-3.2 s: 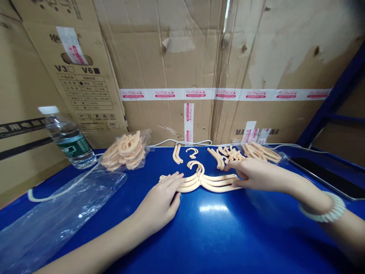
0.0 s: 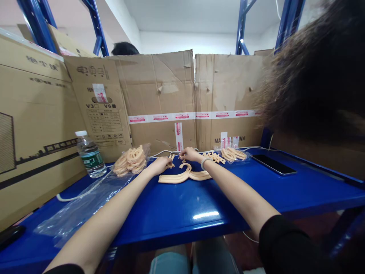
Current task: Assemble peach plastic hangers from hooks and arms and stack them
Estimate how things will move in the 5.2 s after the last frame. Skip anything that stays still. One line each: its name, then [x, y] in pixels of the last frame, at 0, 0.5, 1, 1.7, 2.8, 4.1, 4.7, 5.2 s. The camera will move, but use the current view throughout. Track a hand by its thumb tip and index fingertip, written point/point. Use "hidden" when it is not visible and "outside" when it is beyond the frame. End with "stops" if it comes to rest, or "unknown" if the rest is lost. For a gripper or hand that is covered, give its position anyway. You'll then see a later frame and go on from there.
peach hanger hook: [182, 156] [194, 148] [194, 154] [200, 159] [191, 166] [192, 173] [184, 169] [183, 167]
peach hanger arm: [171, 161] [172, 150] [175, 169] [175, 168] [169, 180] [173, 173] [170, 170] [169, 171]
peach hanger arm: [195, 154] [195, 154] [195, 154] [195, 154] [195, 154] [198, 154] [202, 158] [185, 159]
left hand: [174, 167]/[174, 163] [168, 155]/[174, 156] [185, 174]/[189, 176] [184, 172]/[175, 163] [186, 181]/[181, 186] [192, 181]/[190, 182] [190, 178]/[187, 181] [189, 180]/[185, 180]
right hand: [178, 156]/[178, 154] [196, 146]/[195, 148] [199, 155]/[195, 156] [192, 168]/[194, 168] [188, 173]/[190, 177] [196, 156]/[198, 160] [200, 156]/[197, 158] [196, 161]/[195, 157]

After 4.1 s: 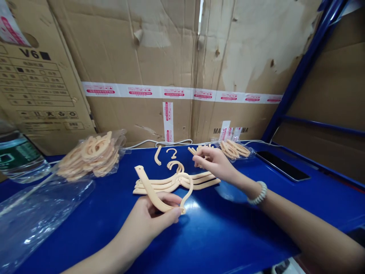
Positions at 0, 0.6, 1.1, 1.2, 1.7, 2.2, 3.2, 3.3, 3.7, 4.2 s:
peach hanger hook: [186, 187] [173, 182] [171, 178] [171, 178] [169, 185] [167, 191] [167, 181] [169, 180] [158, 166] [177, 166]
peach hanger arm: [153, 194] [147, 192] [147, 191] [147, 191] [148, 192] [146, 194] [150, 190] [150, 190] [136, 179] [149, 186]
peach hanger arm: [194, 154] [199, 157] [175, 163] [183, 161] [187, 171] [188, 171] [189, 171] [189, 172] [192, 183] [195, 189]
left hand: [185, 207]/[182, 205] [184, 204]/[177, 204] [182, 205]/[174, 200] [181, 204]/[174, 200] [184, 208]/[178, 203] [183, 207]/[176, 203] [183, 206]/[173, 199] [183, 206]/[172, 197] [169, 187]/[159, 183] [146, 173]/[135, 169]
right hand: [193, 158]/[195, 164] [197, 155]/[192, 158] [194, 171]/[192, 162] [192, 176]/[195, 154] [183, 194]/[178, 183] [183, 197]/[179, 189] [181, 207]/[185, 193] [180, 207]/[184, 193] [201, 183]/[198, 175] [205, 189]/[205, 186]

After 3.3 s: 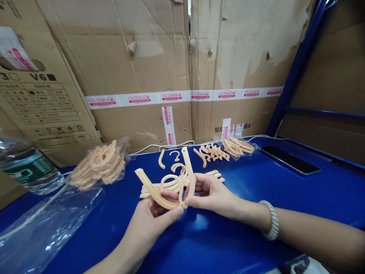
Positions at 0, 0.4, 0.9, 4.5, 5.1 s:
peach hanger hook: [172, 183] [160, 170] [180, 169] [183, 173] [183, 173]
peach hanger arm: [154, 193] [140, 184] [153, 190] [163, 204] [163, 204]
peach hanger arm: [190, 174] [193, 184] [199, 189] [207, 193] [207, 193]
left hand: [186, 207]/[176, 200] [172, 190]/[162, 187] [149, 177]/[139, 174] unknown
right hand: [183, 208]/[187, 194] [202, 184]/[199, 176] [208, 189]/[208, 186] [208, 173]/[208, 173] [207, 173]/[208, 174]

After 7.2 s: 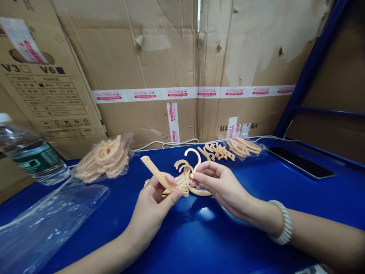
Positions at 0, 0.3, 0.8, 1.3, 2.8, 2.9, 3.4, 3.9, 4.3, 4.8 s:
peach hanger hook: [194, 158] [202, 161] [192, 173] [195, 171] [192, 175] [188, 171] [189, 169] [188, 169] [167, 174] [169, 187]
peach hanger arm: [161, 178] [153, 185] [158, 202] [156, 198] [157, 186] [156, 186] [154, 186] [152, 184] [152, 183] [151, 191]
peach hanger arm: [204, 153] [204, 153] [204, 153] [204, 153] [204, 153] [204, 153] [206, 153] [196, 148] [186, 156] [197, 164]
left hand: [185, 189]/[176, 182] [181, 190]/[171, 193] [183, 196]/[176, 206] [184, 196]/[176, 205] [190, 199]/[182, 194] [189, 197]/[182, 191] [187, 193]/[182, 186] [188, 194]/[180, 187] [188, 194]/[180, 188] [191, 200]/[184, 197]
right hand: [194, 175]/[196, 171] [192, 182]/[192, 178] [189, 192]/[186, 190] [190, 191]/[189, 189] [199, 165]/[190, 176] [204, 158]/[195, 162] [207, 160]/[204, 164] [213, 147]/[210, 146] [199, 171]/[197, 155] [191, 196]/[188, 185]

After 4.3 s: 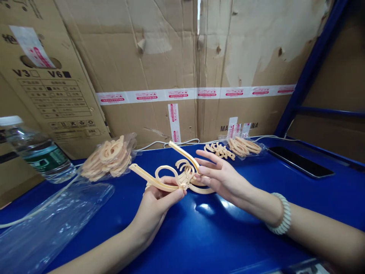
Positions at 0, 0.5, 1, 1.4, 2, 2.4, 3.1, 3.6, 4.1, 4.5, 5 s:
peach hanger hook: [168, 172] [170, 185] [172, 183] [174, 185] [175, 187] [174, 190] [169, 186] [175, 168] [182, 150] [186, 167] [185, 179]
peach hanger arm: [154, 181] [153, 188] [155, 187] [155, 188] [155, 192] [154, 191] [152, 187] [154, 178] [156, 163] [166, 191] [172, 195]
peach hanger arm: [186, 155] [197, 164] [196, 166] [196, 167] [197, 168] [197, 168] [197, 172] [210, 171] [208, 167] [209, 189] [210, 192]
left hand: [188, 191]/[181, 186] [191, 197]/[184, 194] [193, 199]/[185, 195] [193, 200]/[186, 199] [194, 201]/[189, 198] [193, 201]/[187, 201] [190, 200]/[181, 198] [185, 187]/[178, 185] [154, 160]/[149, 157] [156, 193]/[155, 194] [170, 198]/[168, 199]
right hand: [198, 169]/[197, 154] [191, 193]/[188, 183] [192, 194]/[188, 184] [193, 193]/[187, 184] [193, 193]/[188, 185] [193, 195]/[188, 186] [188, 200]/[186, 189] [189, 189]/[192, 181] [212, 168]/[215, 167] [222, 196]/[225, 185] [227, 206]/[230, 192]

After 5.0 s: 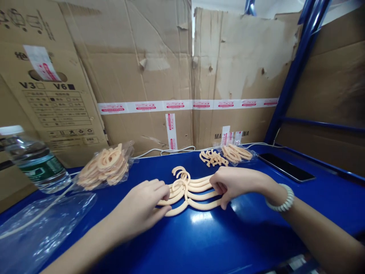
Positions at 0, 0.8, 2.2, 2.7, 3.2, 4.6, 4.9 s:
stack of peach hangers: [186, 189] [177, 171] [175, 167] stops
empty clear plastic bag: [43, 231] [43, 231] [43, 231] outside hidden [104, 157] [104, 157]
left hand: [166, 204]/[165, 206] [180, 188]/[171, 169] [24, 217]/[13, 222] outside unknown
right hand: [221, 211]/[223, 197] [183, 178]/[186, 164] [208, 163]/[205, 168] [204, 172]/[202, 176] [204, 171]/[202, 177] [218, 151]/[215, 151] [211, 161]/[206, 157]

